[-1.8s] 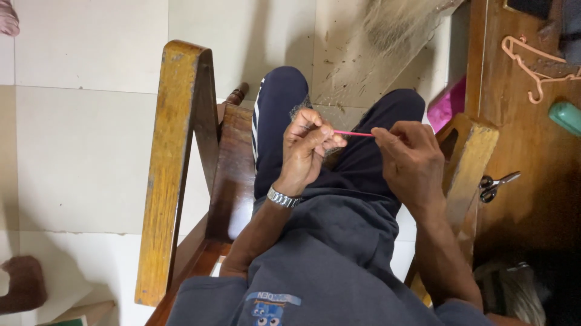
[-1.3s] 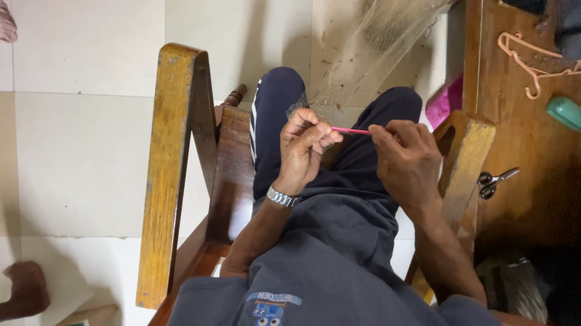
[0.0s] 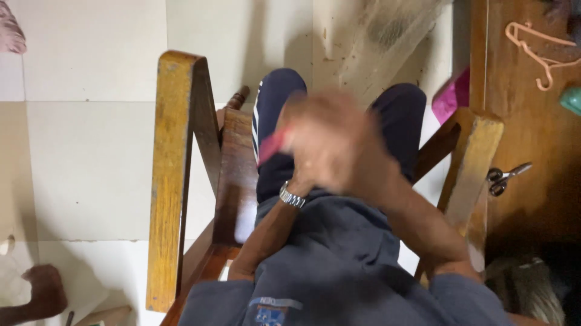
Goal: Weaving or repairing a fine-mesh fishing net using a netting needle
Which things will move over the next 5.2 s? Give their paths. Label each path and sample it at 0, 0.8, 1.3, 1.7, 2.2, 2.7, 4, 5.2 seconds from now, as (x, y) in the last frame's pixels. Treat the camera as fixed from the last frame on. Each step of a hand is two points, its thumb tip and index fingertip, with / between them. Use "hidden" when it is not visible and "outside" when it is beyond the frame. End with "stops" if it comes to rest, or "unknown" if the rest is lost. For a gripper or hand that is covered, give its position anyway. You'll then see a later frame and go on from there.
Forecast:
pink netting needle: (275, 142) (220, 266) (201, 257) (200, 241) (355, 153) (365, 155) (349, 89) (327, 93)
fine-mesh fishing net: (374, 50) (358, 51) (376, 41) (373, 44) (356, 32) (345, 39) (361, 36) (357, 34)
left hand: (330, 133)/(332, 123) (301, 141)/(311, 135) (338, 149)/(330, 118) (316, 124)/(318, 117) (298, 98)/(297, 93) (287, 95)/(290, 92) (322, 104)/(322, 106) (314, 105)/(320, 104)
right hand: (288, 145)/(285, 143) (236, 263)/(219, 252) (206, 239)/(204, 239) (210, 229)/(220, 228) (361, 167)/(356, 159) (361, 170)/(360, 165) (378, 81)/(359, 84) (344, 85)/(337, 87)

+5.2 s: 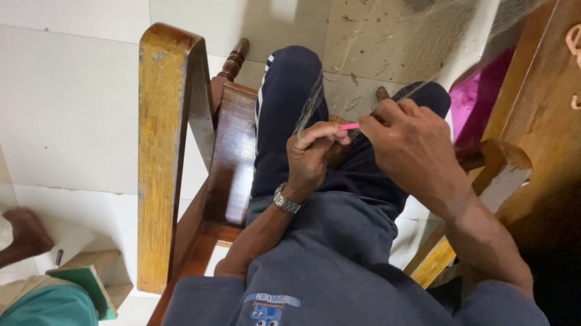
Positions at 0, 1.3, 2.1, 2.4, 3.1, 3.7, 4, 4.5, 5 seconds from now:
pink netting needle: (352, 126) (138, 209) (123, 277) (122, 270) (127, 287) (120, 291) (101, 269) (101, 264) (107, 297)
fine-mesh fishing net: (404, 59) (394, 80) (389, 71) (385, 67) (367, 57) (390, 72) (410, 87) (406, 98) (397, 115)
left hand: (334, 134)/(341, 134) (316, 146)/(310, 137) (309, 140)/(303, 121) (308, 138)/(301, 119) (290, 129)/(280, 113) (313, 144)/(311, 127) (319, 154)/(320, 139) (324, 161)/(325, 154) (328, 170)/(326, 163)
right hand: (375, 122)/(366, 121) (165, 186)/(158, 196) (151, 248)/(126, 259) (151, 242)/(125, 253) (155, 259)/(144, 262) (138, 267)/(134, 265) (138, 236)/(109, 250) (132, 232)/(121, 240) (136, 264)/(119, 272)

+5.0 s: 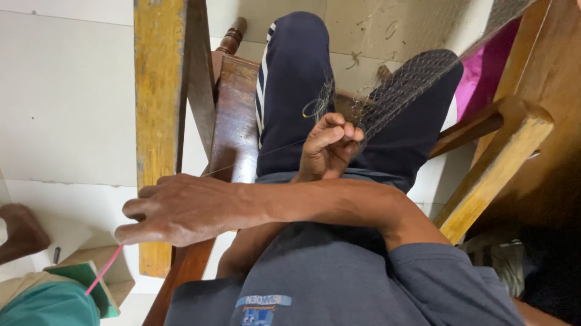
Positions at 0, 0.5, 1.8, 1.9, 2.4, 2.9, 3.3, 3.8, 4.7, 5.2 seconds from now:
pink netting needle: (111, 261) (111, 261) (143, 288) (145, 295) (350, 90) (377, 102) (338, 88) (208, 224) (164, 285) (112, 230)
fine-mesh fishing net: (418, 63) (415, 63) (415, 49) (416, 47) (411, 25) (420, 25) (416, 27) (417, 38) (418, 54) (419, 56)
left hand: (342, 131)/(340, 123) (338, 126)/(339, 125) (339, 118)/(331, 115) (337, 117)/(330, 113) (335, 111)/(327, 99) (341, 107)/(328, 89) (351, 106)/(338, 89) (344, 113)/(333, 87) (332, 136)/(330, 119) (336, 139)/(330, 120)
right hand: (141, 228)/(123, 234) (141, 231)/(127, 234) (151, 260)/(161, 253) (147, 265)/(165, 255) (393, 64)/(366, 78) (406, 96)/(393, 99) (356, 99)/(356, 79) (251, 207)/(235, 210) (188, 280)/(176, 296) (146, 233)/(127, 244)

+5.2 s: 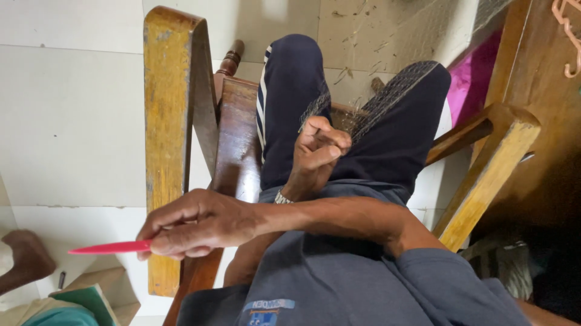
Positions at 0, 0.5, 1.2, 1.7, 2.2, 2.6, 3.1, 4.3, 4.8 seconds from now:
pink netting needle: (129, 246) (246, 162) (378, 121) (381, 124) (385, 127) (372, 128) (293, 156) (171, 289) (141, 241)
fine-mesh fishing net: (409, 68) (409, 54) (411, 56) (412, 56) (413, 58) (417, 60) (416, 58) (401, 65) (381, 36)
left hand: (336, 149)/(329, 131) (328, 127)/(334, 133) (331, 115)/(337, 119) (334, 114)/(341, 119) (339, 118)/(345, 122) (341, 120)/(348, 126) (340, 122)/(348, 123) (333, 144)/(329, 135) (327, 130)/(308, 115)
right hand: (161, 248)/(143, 259) (319, 170)/(284, 162) (401, 123)/(391, 120) (407, 127)/(397, 124) (412, 130)/(400, 127) (392, 131)/(386, 122) (311, 151)/(312, 151) (192, 281)/(187, 290) (166, 241)/(157, 249)

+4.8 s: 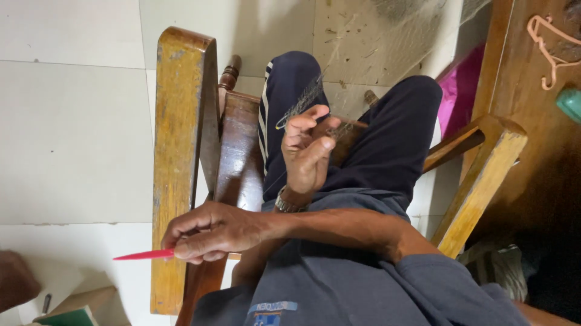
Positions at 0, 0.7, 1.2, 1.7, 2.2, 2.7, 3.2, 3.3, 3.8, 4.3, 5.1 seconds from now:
pink netting needle: (156, 254) (164, 283) (158, 273) (161, 276) (176, 286) (170, 275) (225, 263) (238, 260) (404, 133) (387, 134) (322, 129)
fine-mesh fishing net: (381, 54) (385, 54) (390, 57) (390, 57) (385, 56) (416, 79) (419, 81) (418, 79) (425, 81) (436, 79) (416, 89)
left hand: (332, 141)/(314, 127) (332, 135)/(314, 131) (340, 142)/(318, 125) (335, 138)/(313, 131) (330, 131)/(311, 121) (349, 163)/(336, 157) (355, 158)/(348, 155) (351, 152)/(344, 151) (367, 162)/(366, 168) (376, 164)/(372, 170) (352, 155)/(346, 158)
right hand: (181, 254)/(171, 261) (189, 277)/(173, 284) (186, 267)/(168, 274) (188, 271)/(172, 277) (197, 281)/(180, 291) (195, 268)/(166, 277) (236, 269)/(196, 283) (265, 258)/(230, 262) (443, 130)/(422, 130) (419, 125)/(418, 136) (343, 141)/(338, 129)

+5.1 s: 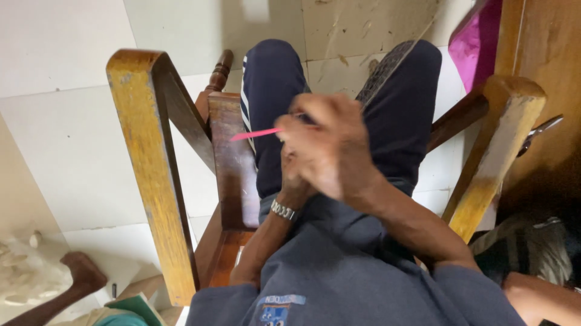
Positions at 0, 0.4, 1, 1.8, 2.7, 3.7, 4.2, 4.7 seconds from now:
pink netting needle: (265, 132) (126, 215) (105, 241) (115, 266) (129, 259) (336, 124) (318, 114) (293, 88)
fine-mesh fishing net: (383, 63) (374, 74) (372, 80) (369, 74) (377, 75) (363, 37) (349, 20) (347, 15)
left hand: (321, 147)/(316, 151) (312, 144)/(305, 139) (311, 153)/(306, 141) (316, 140)/(316, 135) (322, 142)/(323, 139) (308, 126)/(313, 124) (304, 122)/(305, 122) (314, 114)/(313, 117)
right hand: (293, 140)/(280, 130) (160, 187)/(143, 199) (137, 214)/(116, 229) (142, 231)/(123, 248) (156, 227)/(138, 240) (363, 122)/(350, 119) (340, 117)/(333, 111) (302, 99)/(301, 85)

